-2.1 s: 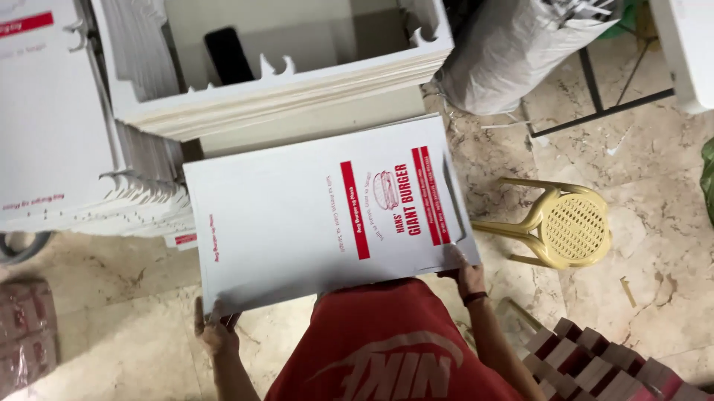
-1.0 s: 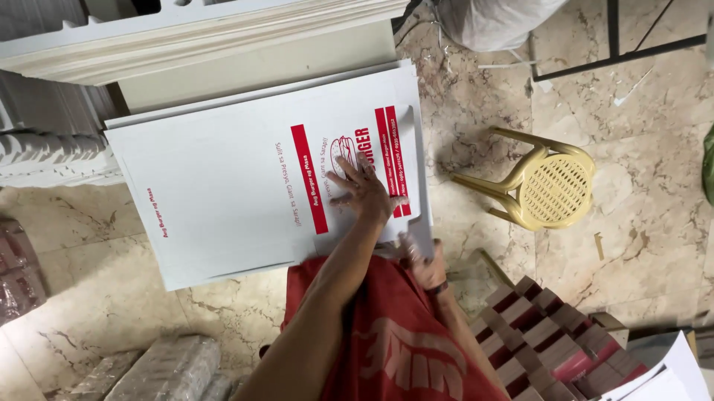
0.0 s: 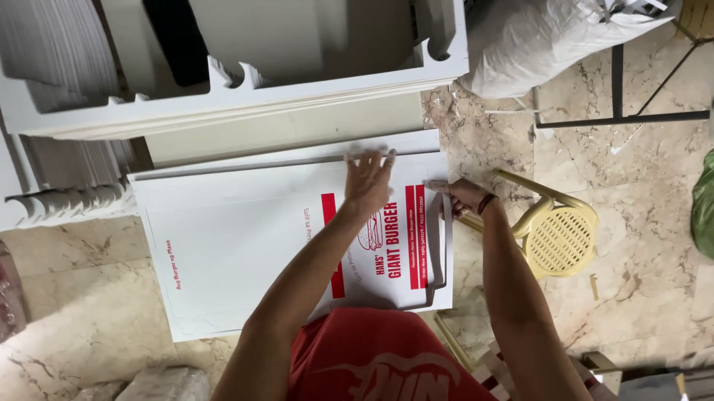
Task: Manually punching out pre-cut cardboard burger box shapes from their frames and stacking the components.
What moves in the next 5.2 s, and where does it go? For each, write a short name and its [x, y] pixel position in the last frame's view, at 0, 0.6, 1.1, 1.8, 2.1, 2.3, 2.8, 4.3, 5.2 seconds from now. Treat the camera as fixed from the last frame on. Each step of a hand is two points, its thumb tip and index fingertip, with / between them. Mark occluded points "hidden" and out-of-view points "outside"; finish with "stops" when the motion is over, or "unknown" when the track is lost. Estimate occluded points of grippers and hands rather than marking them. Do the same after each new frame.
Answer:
printed cardboard burger box blanks: [296, 247] [299, 248] [300, 243] [306, 243] [307, 240] [311, 246] [318, 234] [320, 236] [311, 238]
white cardboard offcut frame: [318, 320] [311, 324] [312, 324] [320, 322] [317, 317] [333, 324] [341, 320] [344, 313] [338, 317]
left hand: [388, 195]/[394, 158] [393, 239]/[400, 193] [384, 236]/[399, 194] [316, 218]/[308, 182] [275, 184]/[260, 154] [268, 199]/[259, 173] [329, 320]/[348, 286] [314, 301]/[350, 292] [310, 300]/[343, 294]
right hand: [429, 185]/[437, 209] [435, 175]/[445, 179] [401, 190]/[411, 177] [476, 265]/[476, 266] [397, 310]/[383, 306] [359, 299]/[361, 299] [365, 297]/[366, 303] [325, 310]/[328, 321] [324, 310]/[316, 325]

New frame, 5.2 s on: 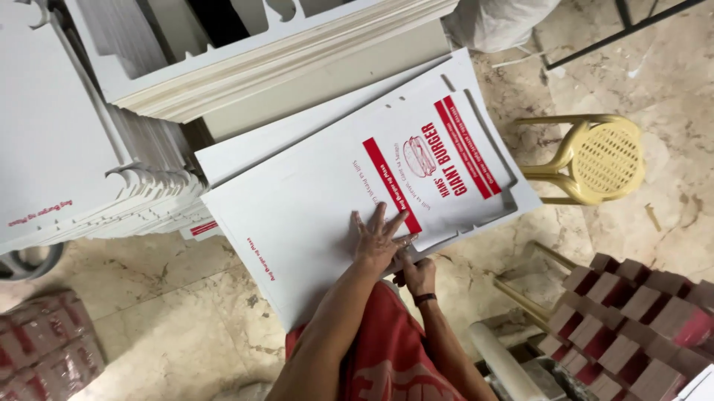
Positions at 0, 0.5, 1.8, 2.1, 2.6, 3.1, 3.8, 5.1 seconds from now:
printed cardboard burger box blanks: [370, 187] [372, 185] [370, 201] [365, 200] [372, 207] [377, 199] [376, 197] [406, 311]
white cardboard offcut frame: [415, 256] [414, 255] [413, 268] [408, 263] [413, 276] [410, 273] [411, 265] [407, 302]
left hand: [383, 248]/[414, 234] [390, 244]/[408, 236] [287, 300]/[311, 264] [282, 289]/[315, 262] [283, 278]/[317, 261] [273, 273]/[300, 222] [284, 194]/[269, 158] [164, 286]/[209, 261]
right hand: [400, 251]/[395, 270] [403, 257]/[404, 257] [301, 320]/[305, 324] [293, 315]/[298, 328] [290, 312]/[289, 309] [278, 314]/[283, 315] [340, 297]/[339, 287] outside

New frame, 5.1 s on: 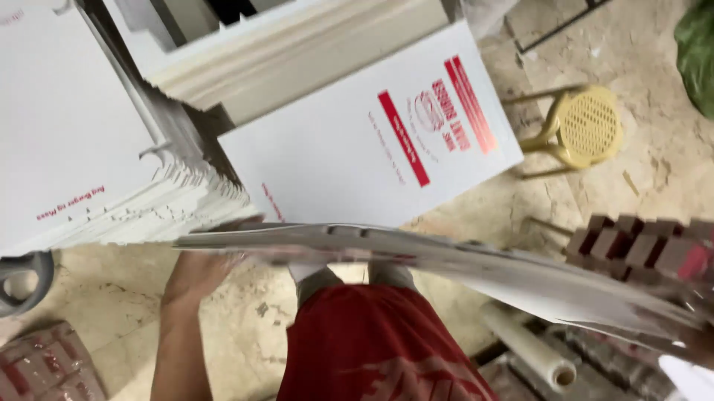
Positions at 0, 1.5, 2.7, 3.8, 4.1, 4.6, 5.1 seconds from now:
printed cardboard burger box blanks: [446, 258] [360, 161] [359, 159] [361, 165] [365, 161] [368, 168] [371, 165]
white cardboard offcut frame: [446, 251] [406, 229] [408, 226] [407, 238] stops
left hand: [220, 246]/[253, 228] [481, 166]/[462, 130] [486, 153]/[472, 112] [482, 176]/[481, 135] [477, 168]/[477, 131] [479, 167]/[474, 131] [389, 223]/[383, 184]
right hand: [680, 358]/[656, 352] [497, 137]/[500, 143] [497, 153]/[509, 161] [499, 174]/[499, 195] [495, 168]/[496, 190] [507, 170]/[501, 175] [421, 206]/[415, 211]

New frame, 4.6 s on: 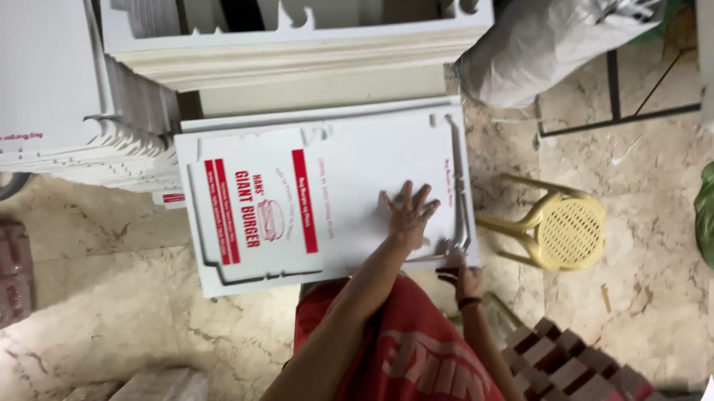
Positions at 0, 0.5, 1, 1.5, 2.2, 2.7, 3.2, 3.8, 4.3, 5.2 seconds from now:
printed cardboard burger box blanks: [329, 198] [327, 199] [326, 195] [325, 197] [330, 193] [326, 193] [325, 194] [325, 194] [332, 195] [345, 197]
left hand: [429, 242]/[437, 205] [320, 261]/[330, 222] [328, 256]/[339, 222] [328, 258]/[342, 215] [323, 246]/[345, 210] [320, 244]/[343, 212] [321, 233]/[319, 215] [216, 252]/[213, 247] [214, 252]/[212, 248] [223, 149]/[224, 136]
right hand: [460, 253]/[455, 254] [362, 254]/[361, 255] [360, 257]/[354, 261] [338, 260]/[335, 290] [353, 262]/[339, 280] [337, 258]/[331, 272] [334, 257]/[334, 262] [467, 236]/[473, 245] [464, 244]/[477, 239] [458, 121]/[451, 112]

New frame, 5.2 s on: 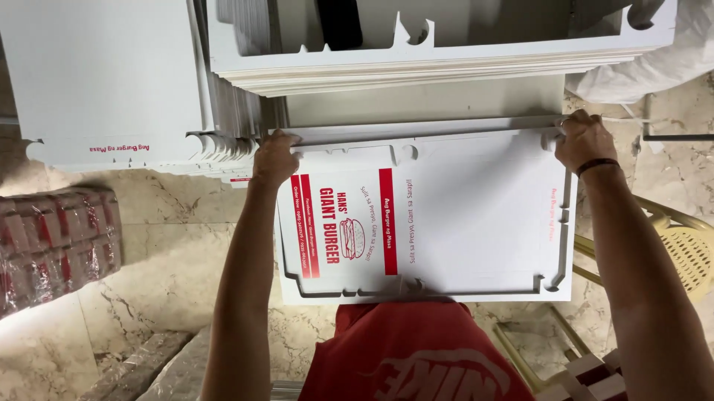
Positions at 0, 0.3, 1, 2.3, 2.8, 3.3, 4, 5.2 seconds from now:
printed cardboard burger box blanks: [424, 217] [421, 214] [401, 221] [422, 194] stops
white cardboard offcut frame: [418, 297] [414, 296] [407, 299] [418, 289] [409, 312] [419, 341] [425, 356] [422, 107]
left hand: [300, 156]/[301, 140] [300, 155]/[288, 137] [288, 255]/[286, 250] [286, 253]/[287, 271] [173, 254]/[174, 254] [218, 289]/[216, 294] [232, 299]/[231, 312] outside/[217, 39]
right hand: [566, 137]/[557, 124] [552, 132]/[559, 125] [557, 202]/[570, 199] [582, 216]/[585, 210] [677, 188]/[671, 167] [680, 242]/[673, 223] [675, 257]/[678, 272] outside

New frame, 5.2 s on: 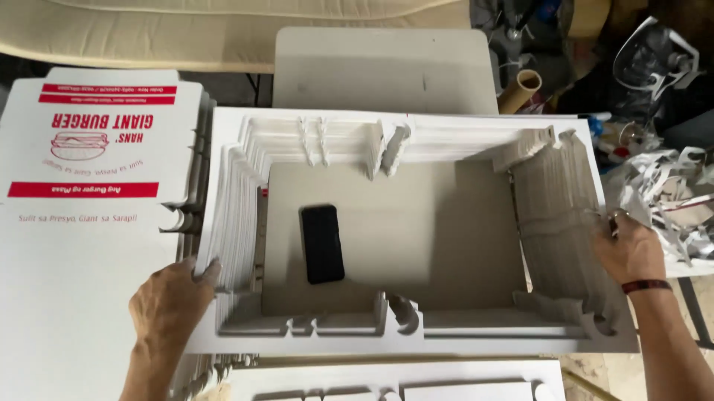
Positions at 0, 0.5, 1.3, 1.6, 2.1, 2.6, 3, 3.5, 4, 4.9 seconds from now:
left hand: [217, 261]/[196, 296] [243, 189]/[202, 174] [251, 174]/[189, 124] [251, 140]/[255, 89] [247, 122]/[250, 111] [253, 127]/[251, 116] [259, 386]/[278, 307] [250, 348]/[258, 316] [255, 347]/[260, 316] [253, 347]/[256, 321]
right hand: [593, 218]/[610, 240] [575, 226]/[598, 237] [565, 230]/[579, 210] [563, 136]/[581, 98] [567, 123]/[561, 110] [603, 257]/[596, 228] [544, 356]/[526, 300] [541, 344]/[534, 310] [545, 344]/[548, 327] [529, 339]/[525, 318]

